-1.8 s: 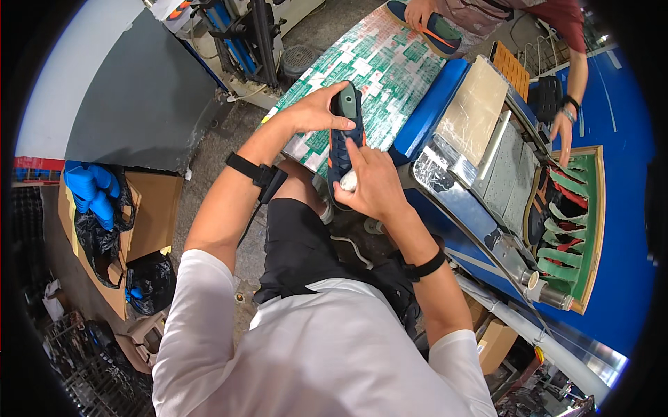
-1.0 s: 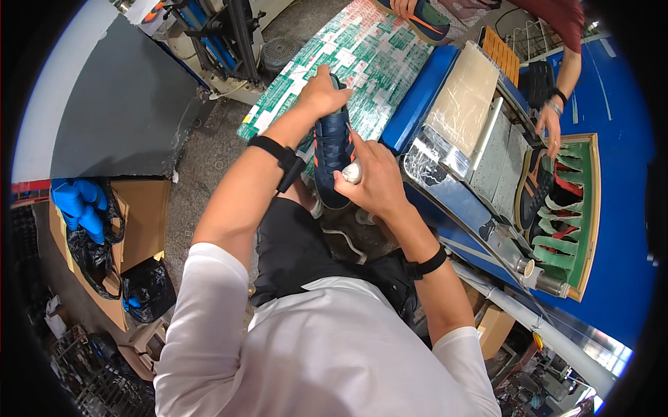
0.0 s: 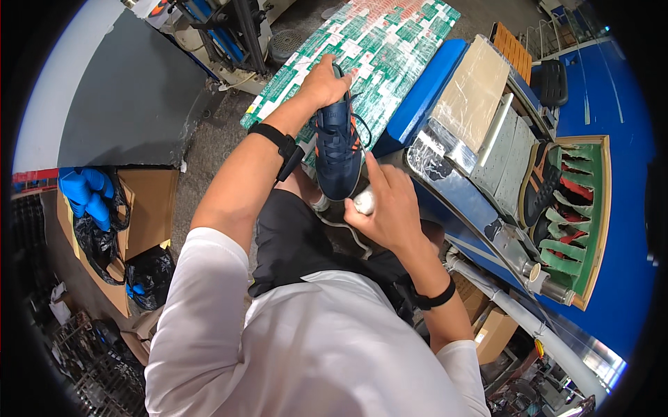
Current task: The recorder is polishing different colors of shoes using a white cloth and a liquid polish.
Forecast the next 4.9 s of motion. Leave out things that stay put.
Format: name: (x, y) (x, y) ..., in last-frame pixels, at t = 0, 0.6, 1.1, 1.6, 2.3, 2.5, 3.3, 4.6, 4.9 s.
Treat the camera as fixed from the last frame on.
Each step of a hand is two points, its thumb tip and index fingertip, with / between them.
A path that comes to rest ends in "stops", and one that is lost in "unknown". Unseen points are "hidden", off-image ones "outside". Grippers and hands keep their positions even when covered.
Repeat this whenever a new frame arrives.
navy sneaker with orange stripes: (337, 138) (338, 127) (338, 123) (312, 131) (404, 56) (413, 54) (476, 87) hidden hidden
white-handled metal hook tool: (364, 200) (309, 178) (320, 169) (457, 204) (467, 206) (462, 205) (451, 199) (423, 201) (368, 178)
black sneaker with brown stripes: (540, 183) (540, 183) (540, 183) (540, 183) (540, 183) (540, 183) (594, 244) (337, 154) (318, 149)
left hand: (356, 76)/(329, 59) (354, 77)/(331, 60) (359, 81)/(331, 64) (297, 85)/(301, 89) (365, 50)/(383, 23) (375, 44)/(389, 18) (539, 170)/(536, 158) (338, 125)/(331, 117) (322, 105)/(318, 107)
right hand: (349, 203)/(372, 153) (290, 182)/(309, 144) (304, 179)/(321, 143) (447, 199)/(481, 175) (460, 199)/(485, 188) (457, 198)/(478, 188) (447, 193)/(466, 184) (409, 200)/(430, 172) (353, 182)/(370, 148)

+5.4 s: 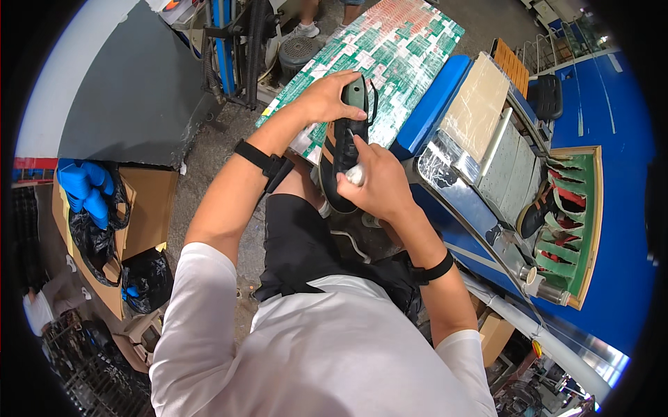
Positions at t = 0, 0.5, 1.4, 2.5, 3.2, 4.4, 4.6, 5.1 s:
white-handled metal hook tool: (355, 174) (364, 182) (380, 188) (355, 174) (463, 216) (474, 217) (470, 215) (462, 210)
black sneaker with brown stripes: (343, 146) (346, 144) (347, 147) (346, 139) (331, 136) (433, 64) (500, 91) (500, 91)
black sneaker with brown stripes: (536, 212) (536, 212) (536, 212) (536, 212) (536, 212) (536, 212) (536, 212) (523, 181)
left hand: (362, 119)/(356, 75) (368, 98)/(346, 68) (363, 93)/(343, 73) (369, 89)/(342, 75) (311, 103)/(308, 104) (394, 55)/(402, 36) (468, 87)/(486, 69) (528, 183)/(525, 165)
right hand: (339, 179)/(358, 139) (346, 186)/(362, 144) (362, 193)/(379, 151) (335, 181)/(351, 147) (452, 211)/(484, 188) (465, 210)/(498, 200) (460, 210)/(493, 199) (459, 204)/(476, 200)

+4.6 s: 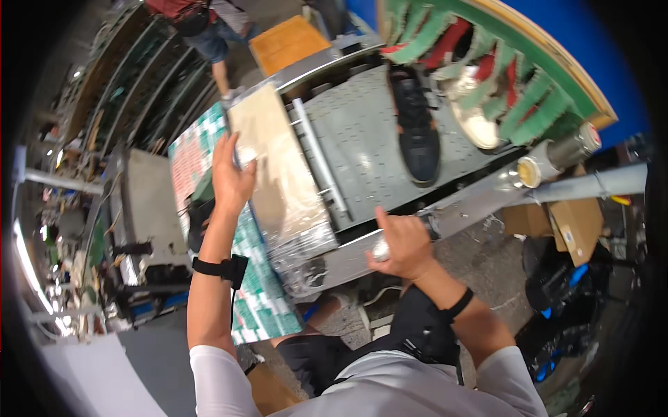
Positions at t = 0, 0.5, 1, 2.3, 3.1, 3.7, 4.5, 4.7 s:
white-handled metal hook tool: (381, 249) (368, 258) (377, 247) (366, 250) (372, 252) (376, 254) (381, 245) (382, 240)
black sneaker with brown stripes: (414, 123) (399, 119) (200, 245) (219, 246) stops
white lace-up sneaker: (473, 109) (473, 109) (473, 109) (473, 109) (459, 110) (425, 105) (290, 234) (220, 309)
left hand: (251, 162)/(233, 133) (403, 111)/(380, 99) (206, 265)/(199, 229) (352, 151)/(343, 121) (469, 131)/(422, 84) (438, 130)/(396, 74) (318, 239)/(279, 187) (252, 309)/(219, 287)
right hand: (373, 252)/(380, 208) (359, 258)/(369, 230) (368, 245)/(373, 204) (356, 252)/(361, 212) (362, 260)/(367, 236) (365, 253)/(370, 225) (370, 242)/(374, 221) (370, 239)/(373, 218)

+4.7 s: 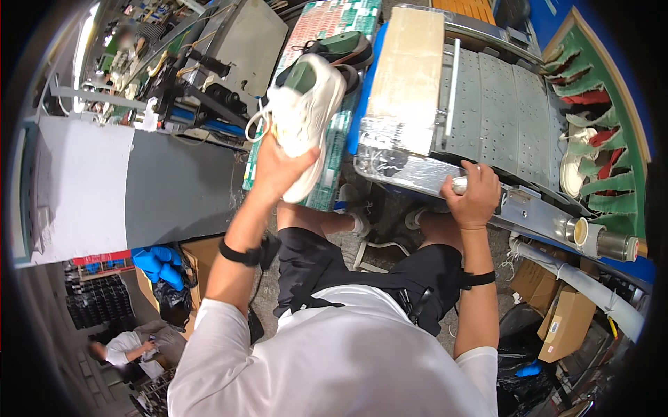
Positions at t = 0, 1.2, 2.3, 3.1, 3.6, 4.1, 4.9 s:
white-handled metal hook tool: (459, 185) (311, 197) (319, 226) (320, 219) (327, 214) (314, 234) (464, 185)
white lace-up sneaker: (306, 123) (307, 176) (319, 183) (319, 180) (320, 178) (318, 176) (301, 178)
left hand: (321, 152)/(301, 118) (314, 145)/(312, 119) (321, 131)/(318, 118) (320, 132)/(316, 120) (320, 131)/(314, 120) (322, 131)/(315, 117) (310, 193)/(280, 158)
right hand: (451, 177)/(466, 163) (294, 212)/(301, 181) (309, 233)/(312, 188) (311, 227)/(318, 186) (315, 218)/(324, 178) (307, 238)/(315, 196) (456, 179)/(488, 152)

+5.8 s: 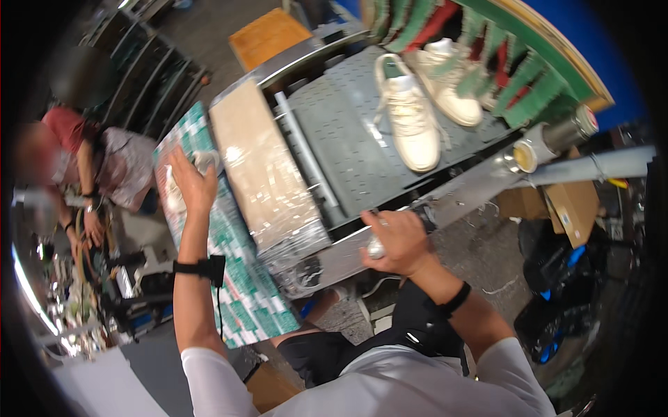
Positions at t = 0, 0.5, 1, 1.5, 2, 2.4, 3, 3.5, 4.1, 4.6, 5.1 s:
white-handled metal hook tool: (376, 248) (369, 248) (376, 243) (375, 246) (266, 342) (261, 364) (295, 344) (277, 327) (279, 332) (278, 350) (275, 359)
white lace-up sneaker: (409, 113) (418, 114) (230, 253) (247, 316) (229, 332) (239, 330) (240, 334) (246, 325) (249, 323) (249, 323) (246, 314)
left hand: (209, 164)/(185, 146) (413, 104)/(372, 99) (225, 248)/(205, 236) (249, 316)/(248, 315) (224, 304)/(200, 286) (233, 301)/(215, 281) (228, 305)/(212, 289) (233, 297)/(212, 283) (233, 298)/(212, 283) (232, 298)/(211, 283) (228, 307)/(209, 291)
right hand: (367, 248)/(366, 214) (360, 246)/(368, 221) (365, 240)/(368, 214) (360, 251)/(358, 213) (267, 347)/(239, 322) (260, 376)/(250, 357) (294, 346)/(264, 322) (273, 337)/(253, 306) (277, 340)/(252, 313) (276, 355)/(251, 329) (272, 368)/(253, 340)

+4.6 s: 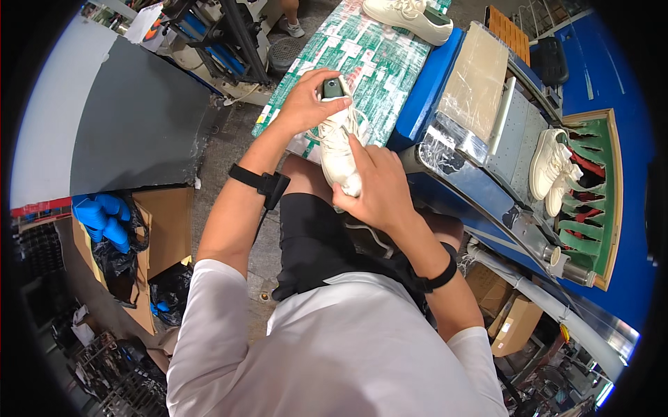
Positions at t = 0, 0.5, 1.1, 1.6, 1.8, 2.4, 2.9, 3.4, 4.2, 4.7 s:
white-handled metal hook tool: (352, 185) (334, 189) (494, 203) (492, 202) (486, 198) (480, 201) (486, 197) (461, 199) (358, 188) (381, 178)
white lace-up sneaker: (338, 136) (332, 127) (305, 118) (396, 35) (377, 36) stops
white lace-up sneaker: (548, 163) (548, 163) (548, 163) (548, 163) (548, 163) (531, 145) (355, 114) (342, 136) (328, 137) (358, 152)
left hand: (348, 103)/(339, 73) (324, 104)/(322, 75) (307, 104)/(295, 93) (385, 31)/(387, 4) (497, 90)/(509, 65) (545, 137)/(539, 130) (357, 105)/(329, 71) (342, 117)/(335, 102) (332, 132)/(332, 129) (391, 116)/(387, 103)
right hand: (338, 187)/(354, 141) (319, 195)/(334, 152) (486, 197)/(518, 183) (485, 195)/(516, 183) (476, 191)/(510, 177) (476, 192)/(496, 182) (481, 189)/(500, 179) (447, 195)/(474, 168) (348, 191)/(364, 155) (364, 178)/(382, 149)

